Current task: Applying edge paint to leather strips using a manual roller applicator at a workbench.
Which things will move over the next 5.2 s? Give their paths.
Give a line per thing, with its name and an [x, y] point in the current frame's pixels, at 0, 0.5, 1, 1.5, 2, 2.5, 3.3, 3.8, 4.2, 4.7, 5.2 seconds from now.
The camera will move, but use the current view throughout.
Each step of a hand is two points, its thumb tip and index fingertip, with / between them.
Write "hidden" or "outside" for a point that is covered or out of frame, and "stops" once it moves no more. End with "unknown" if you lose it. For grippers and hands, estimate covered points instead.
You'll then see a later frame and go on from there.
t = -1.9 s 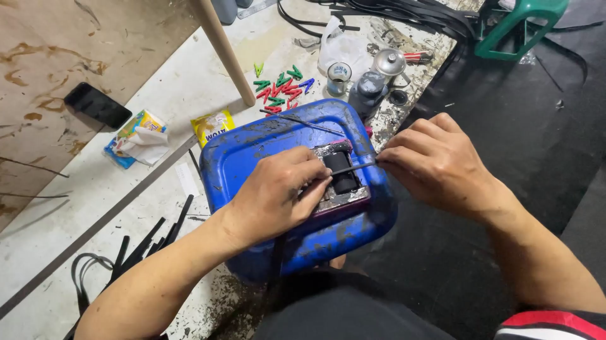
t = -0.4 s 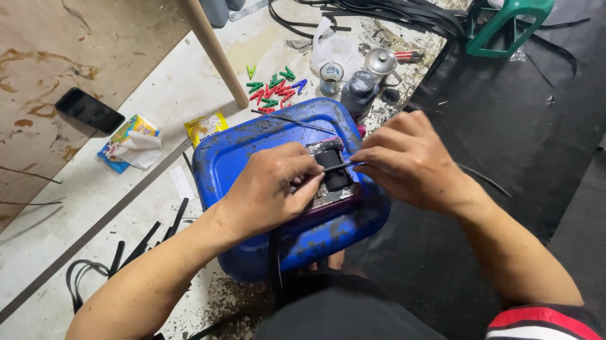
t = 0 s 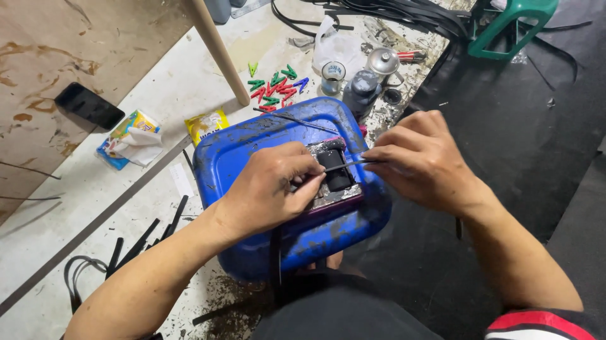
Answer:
right hand: [363, 166]/[364, 157] [352, 167]/[351, 161] [346, 164]/[347, 162] [348, 165]/[350, 167] [365, 159]/[364, 164] [369, 159]/[375, 161] [350, 161]/[352, 168] [367, 159]/[374, 158] [362, 161]/[368, 159] [374, 154]/[381, 154] [370, 157]/[376, 155]

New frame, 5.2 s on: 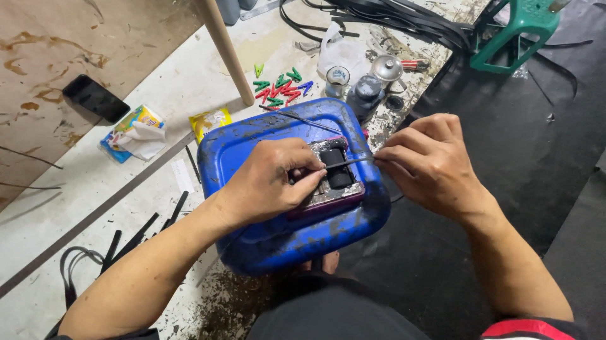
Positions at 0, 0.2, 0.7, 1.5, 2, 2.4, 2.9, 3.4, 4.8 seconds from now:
black leather strip: [350, 163] [336, 167] [343, 166] [338, 168] [346, 168] [359, 165] [378, 164] [389, 163] [391, 164]
left hand: [322, 173]/[320, 176] [325, 174]/[322, 177] [323, 174]/[321, 178] [324, 176]/[324, 176] [322, 178]/[323, 184] [331, 171]/[327, 182] [342, 166]/[344, 173] [348, 167]/[347, 170] [356, 166]/[350, 170]
right hand: [372, 158]/[378, 157] [349, 158]/[349, 164] [362, 160]/[364, 161] [351, 162]/[359, 168] [360, 158]/[367, 167] [373, 158]/[378, 164] [394, 159]/[398, 165] [405, 158]/[410, 162] [424, 143]/[438, 181]

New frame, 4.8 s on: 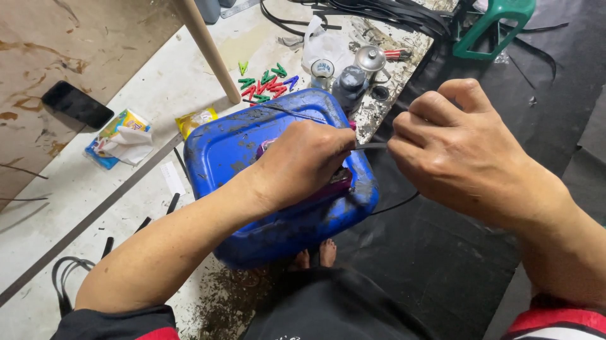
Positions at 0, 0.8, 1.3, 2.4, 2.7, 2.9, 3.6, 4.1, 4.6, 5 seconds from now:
black leather strip: [372, 145] [424, 164] [472, 225] [406, 312] outside outside outside outside outside outside
left hand: [339, 151]/[333, 156] [385, 157]/[388, 172] [491, 245]/[480, 245] [421, 330]/outside outside outside outside outside outside outside
right hand: [401, 121]/[417, 157] [449, 186]/[451, 184] [486, 246]/[486, 242] [414, 302]/[421, 308] outside outside outside outside outside outside

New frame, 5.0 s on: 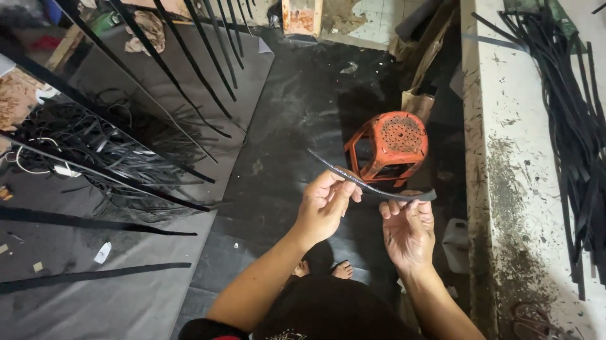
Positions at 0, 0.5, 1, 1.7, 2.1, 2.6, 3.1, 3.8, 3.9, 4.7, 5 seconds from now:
black leather strip: [369, 188] [387, 200] [368, 227] [395, 309] outside outside outside outside outside outside outside
left hand: [352, 183]/[358, 184] [379, 206]/[378, 208] [371, 237]/[370, 238] [386, 315]/[387, 317] outside outside outside outside outside outside outside
right hand: [414, 200]/[411, 202] [403, 207]/[400, 210] [395, 235]/[390, 239] [422, 313]/[414, 319] outside outside outside outside outside outside outside

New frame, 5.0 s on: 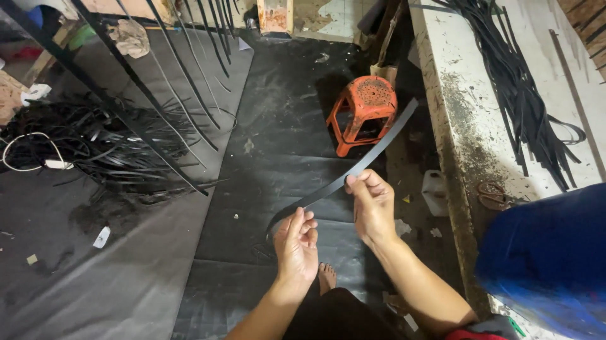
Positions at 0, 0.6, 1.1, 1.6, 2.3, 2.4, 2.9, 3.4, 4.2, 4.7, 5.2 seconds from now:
black leather strip: [336, 185] [342, 188] [342, 208] [323, 237] [138, 302] [126, 305] [212, 294] [385, 276] [584, 285] outside outside
left hand: [300, 210]/[304, 215] [286, 230]/[289, 235] [307, 235]/[308, 240] [336, 237]/[321, 246] [128, 334]/[120, 327] [114, 335]/[101, 331] [188, 331]/[195, 317] [382, 281]/[386, 282] [572, 283]/[572, 279] outside/[605, 277] outside
right hand: [350, 177]/[355, 185] [381, 158]/[385, 163] [370, 172]/[379, 178] [317, 238]/[330, 245] [151, 307]/[172, 309] [139, 315]/[163, 314] [215, 303]/[221, 303] [396, 281]/[397, 277] outside outside outside

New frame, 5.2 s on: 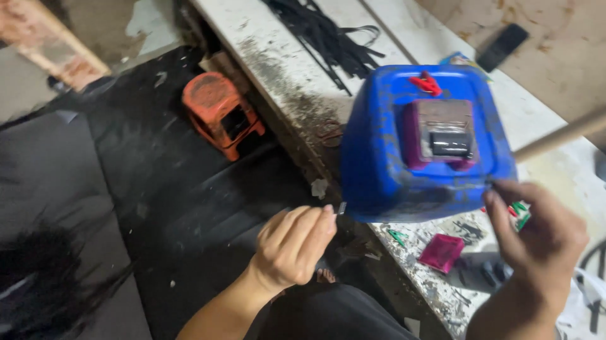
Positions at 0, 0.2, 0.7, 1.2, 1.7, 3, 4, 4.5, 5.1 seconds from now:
black leather strip: [341, 209] [338, 211] [334, 216] [331, 217] [329, 218] [338, 226] [336, 245] [338, 248] [340, 244]
thin paint applicator stick: [490, 187] [402, 221] [374, 239] [369, 240] [365, 243] [373, 223] [375, 230] [382, 228] [537, 126]
left hand: [332, 215]/[330, 214] [327, 213]/[325, 216] [320, 217]/[320, 220] [315, 218]/[318, 221] [315, 217]/[316, 222] [326, 228]/[326, 227] [330, 242]/[332, 238] [330, 247]/[332, 243] [331, 248]/[331, 242]
right hand: [490, 194]/[497, 184] [420, 244]/[420, 228] [395, 257]/[393, 242] [396, 258]/[394, 247] [395, 262]/[393, 250] [397, 231]/[402, 225] [417, 217]/[398, 215] [427, 216]/[413, 215] [537, 150]/[545, 145]

